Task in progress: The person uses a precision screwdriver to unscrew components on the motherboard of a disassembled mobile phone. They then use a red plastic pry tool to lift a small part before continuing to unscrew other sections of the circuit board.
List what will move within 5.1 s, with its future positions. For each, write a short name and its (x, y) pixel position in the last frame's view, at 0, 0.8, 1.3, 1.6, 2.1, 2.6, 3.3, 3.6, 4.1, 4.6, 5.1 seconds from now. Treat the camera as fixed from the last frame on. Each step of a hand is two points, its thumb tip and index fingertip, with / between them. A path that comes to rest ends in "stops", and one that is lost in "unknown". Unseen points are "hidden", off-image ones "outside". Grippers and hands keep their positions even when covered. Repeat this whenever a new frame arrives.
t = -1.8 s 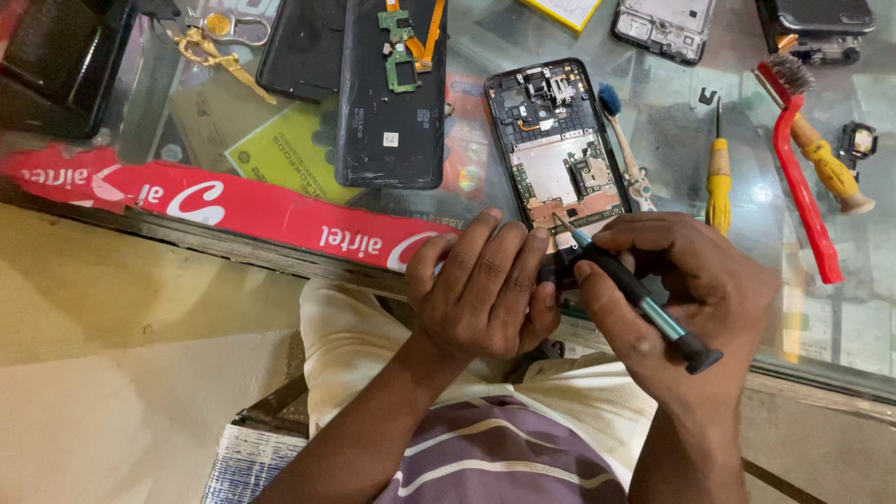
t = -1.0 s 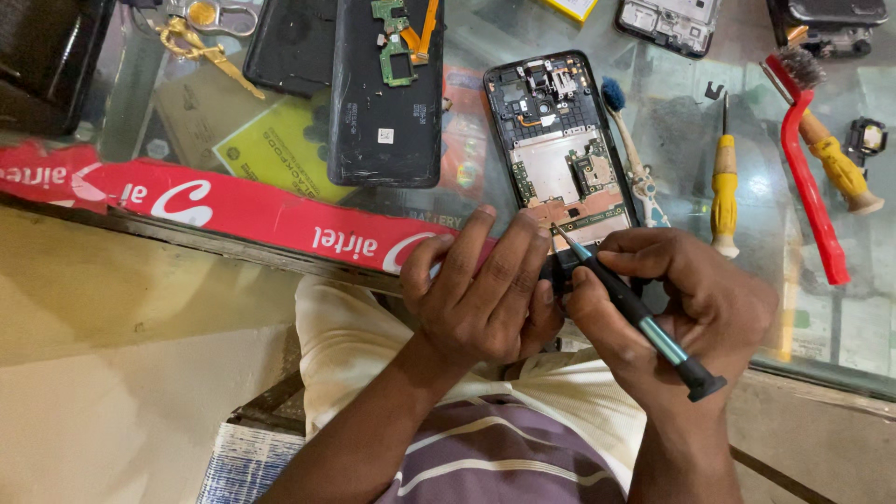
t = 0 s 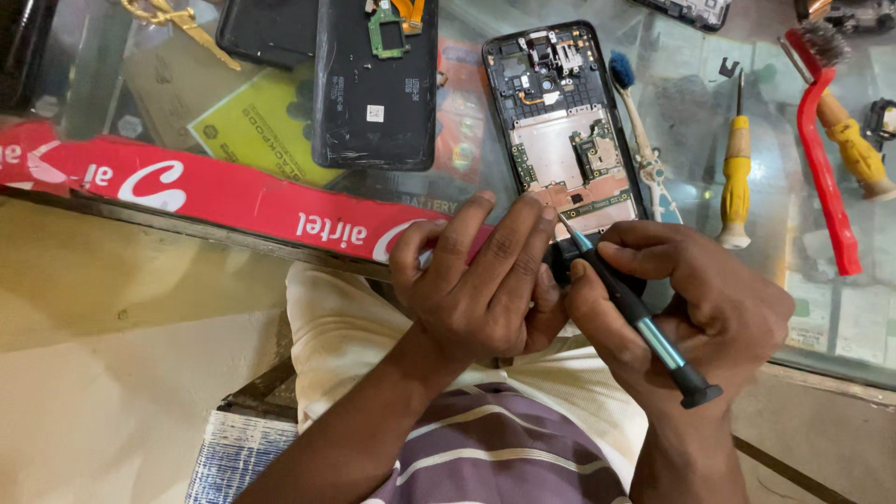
black and teal precision screwdriver: (636, 312) (630, 306) (633, 312) (628, 305) (615, 294) (646, 314) (633, 306) (661, 295) (615, 302) (641, 300) (634, 318)
right hand: (588, 259)/(622, 248) (581, 255)/(617, 248) (588, 262)/(620, 252) (581, 248)/(617, 244) (571, 237)/(610, 236) (589, 264)/(623, 243) (578, 241)/(615, 237) (597, 233)/(633, 232) (578, 257)/(605, 241) (599, 250)/(631, 240) (598, 278)/(627, 269)

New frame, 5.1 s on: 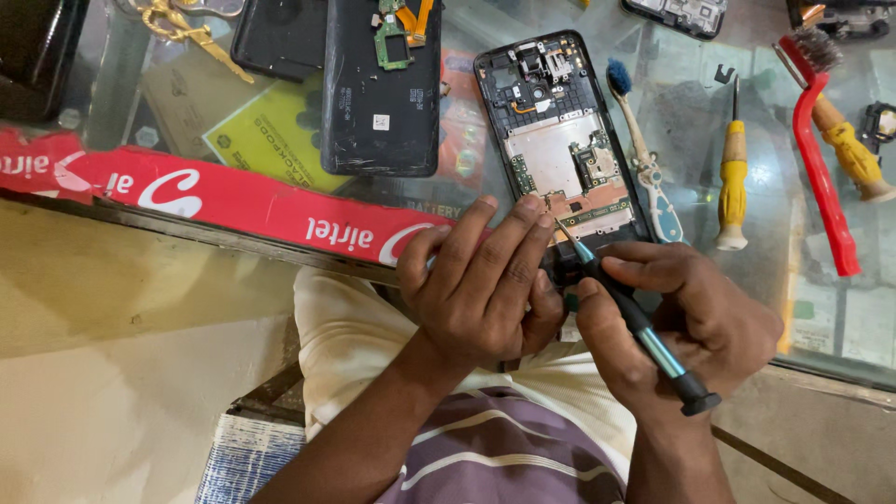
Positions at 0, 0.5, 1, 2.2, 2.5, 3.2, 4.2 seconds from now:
black and teal precision screwdriver: (634, 318) (623, 317) (627, 316) (615, 316) (640, 321) (629, 317) (626, 317)

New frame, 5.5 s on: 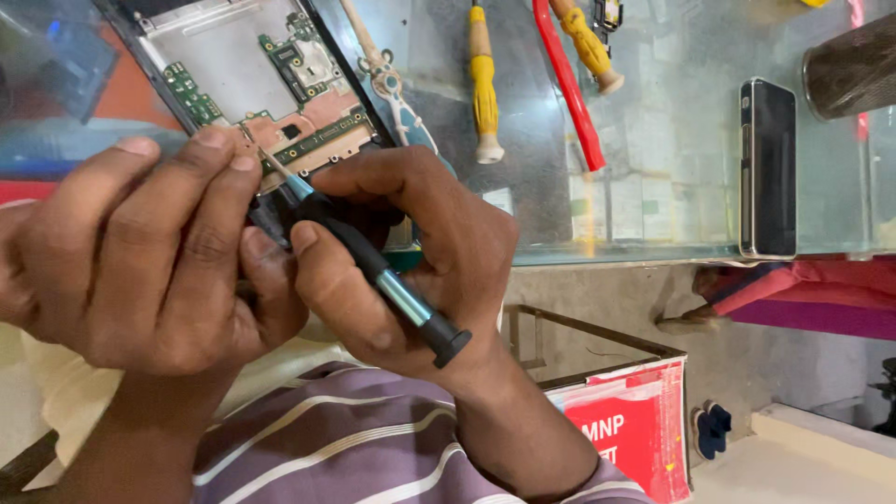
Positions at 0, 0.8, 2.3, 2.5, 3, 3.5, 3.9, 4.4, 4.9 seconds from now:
black and teal precision screwdriver: (367, 262) (354, 257) (412, 258) (407, 262) (432, 247) (395, 257) (428, 247) (402, 254) (408, 258)
opened phone with exposed motherboard: (245, 63) (235, 61) (220, 48) stops
left hand: (261, 233)/(235, 145) (237, 230)/(220, 164) (251, 229)/(240, 145) (253, 233)/(248, 151) (256, 233)/(247, 143) (249, 230)/(248, 145) stops
right hand: (320, 222)/(346, 191) (312, 236)/(335, 196) (360, 203)/(397, 209) (357, 210)/(389, 215) (385, 209)/(418, 215) (310, 183)/(355, 163) (373, 209)/(414, 216) (347, 194)/(390, 205) (351, 204)/(385, 206)

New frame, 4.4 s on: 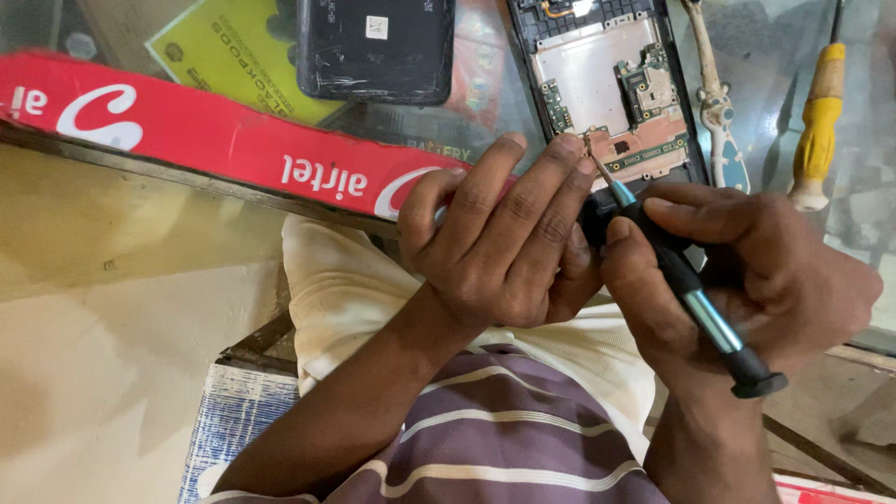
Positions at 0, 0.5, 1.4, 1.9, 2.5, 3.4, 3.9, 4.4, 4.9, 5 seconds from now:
black and teal precision screwdriver: (680, 277) (683, 282) (695, 290) (676, 280) (691, 287) (684, 294) (697, 300) (675, 293) (685, 297) (683, 297)
right hand: (641, 209)/(681, 229) (638, 219)/(674, 228) (642, 222)/(685, 234) (635, 219)/(676, 228) (645, 239)/(687, 236) (593, 254)/(614, 206) (638, 243)/(685, 240) (625, 227)/(668, 224) (634, 229)/(674, 242) (633, 240)/(677, 241)

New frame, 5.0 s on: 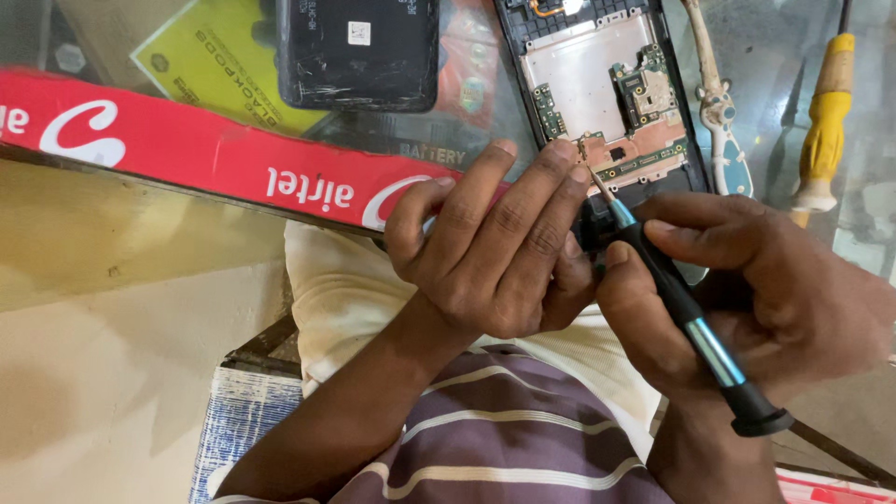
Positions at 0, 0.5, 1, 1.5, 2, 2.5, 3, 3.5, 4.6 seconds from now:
black and teal precision screwdriver: (683, 305) (690, 300) (697, 309) (665, 296) (682, 307) (684, 305) (682, 308) (678, 305) (674, 297)
right hand: (631, 246)/(677, 247) (641, 244)/(689, 243) (631, 241)/(681, 249) (621, 229)/(665, 233) (627, 237)/(672, 249) (618, 234)/(673, 236) (620, 237)/(673, 243) (620, 234)/(670, 236) (620, 234)/(666, 233)

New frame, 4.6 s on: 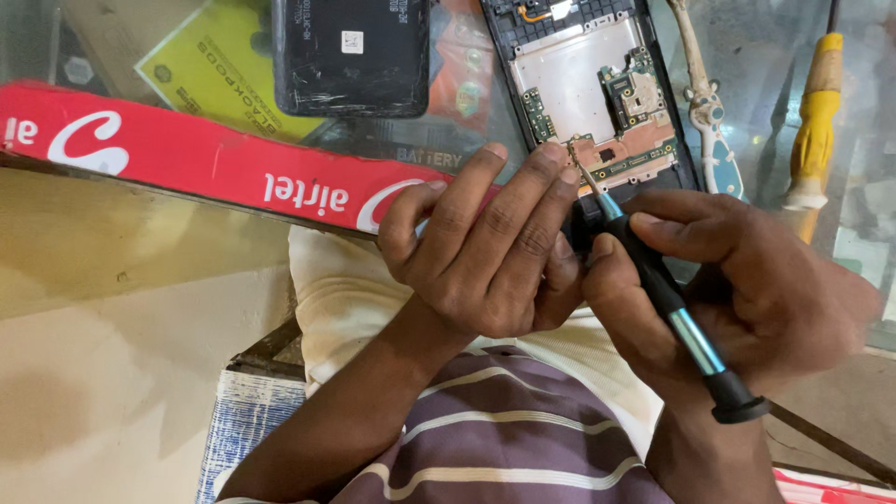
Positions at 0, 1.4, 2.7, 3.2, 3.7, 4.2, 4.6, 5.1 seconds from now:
black and teal precision screwdriver: (665, 295) (674, 291) (778, 284) (685, 272) (688, 275) (667, 260) (681, 282) (683, 290)
right hand: (611, 233)/(656, 232) (621, 229)/(662, 237) (703, 202)/(718, 203) (630, 214)/(668, 228) (632, 211)/(668, 221) (626, 204)/(669, 216) (627, 225)/(666, 221) (621, 226)/(665, 221)

